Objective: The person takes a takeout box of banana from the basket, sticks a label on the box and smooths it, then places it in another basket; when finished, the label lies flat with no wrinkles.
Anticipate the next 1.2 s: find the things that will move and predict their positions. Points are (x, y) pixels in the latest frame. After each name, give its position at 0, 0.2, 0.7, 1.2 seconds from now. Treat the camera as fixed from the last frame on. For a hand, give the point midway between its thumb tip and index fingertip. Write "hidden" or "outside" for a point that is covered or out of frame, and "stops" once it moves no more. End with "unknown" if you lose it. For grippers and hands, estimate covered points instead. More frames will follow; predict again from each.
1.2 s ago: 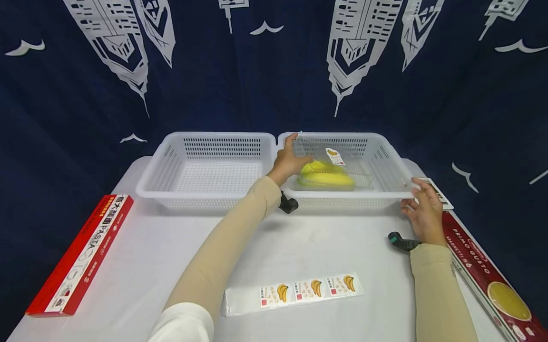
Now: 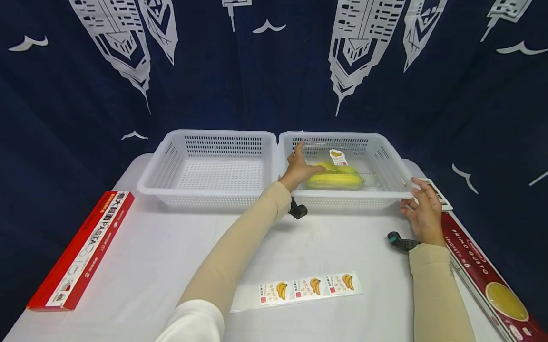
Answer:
left hand: (319, 154) (320, 154) (320, 153) (320, 174)

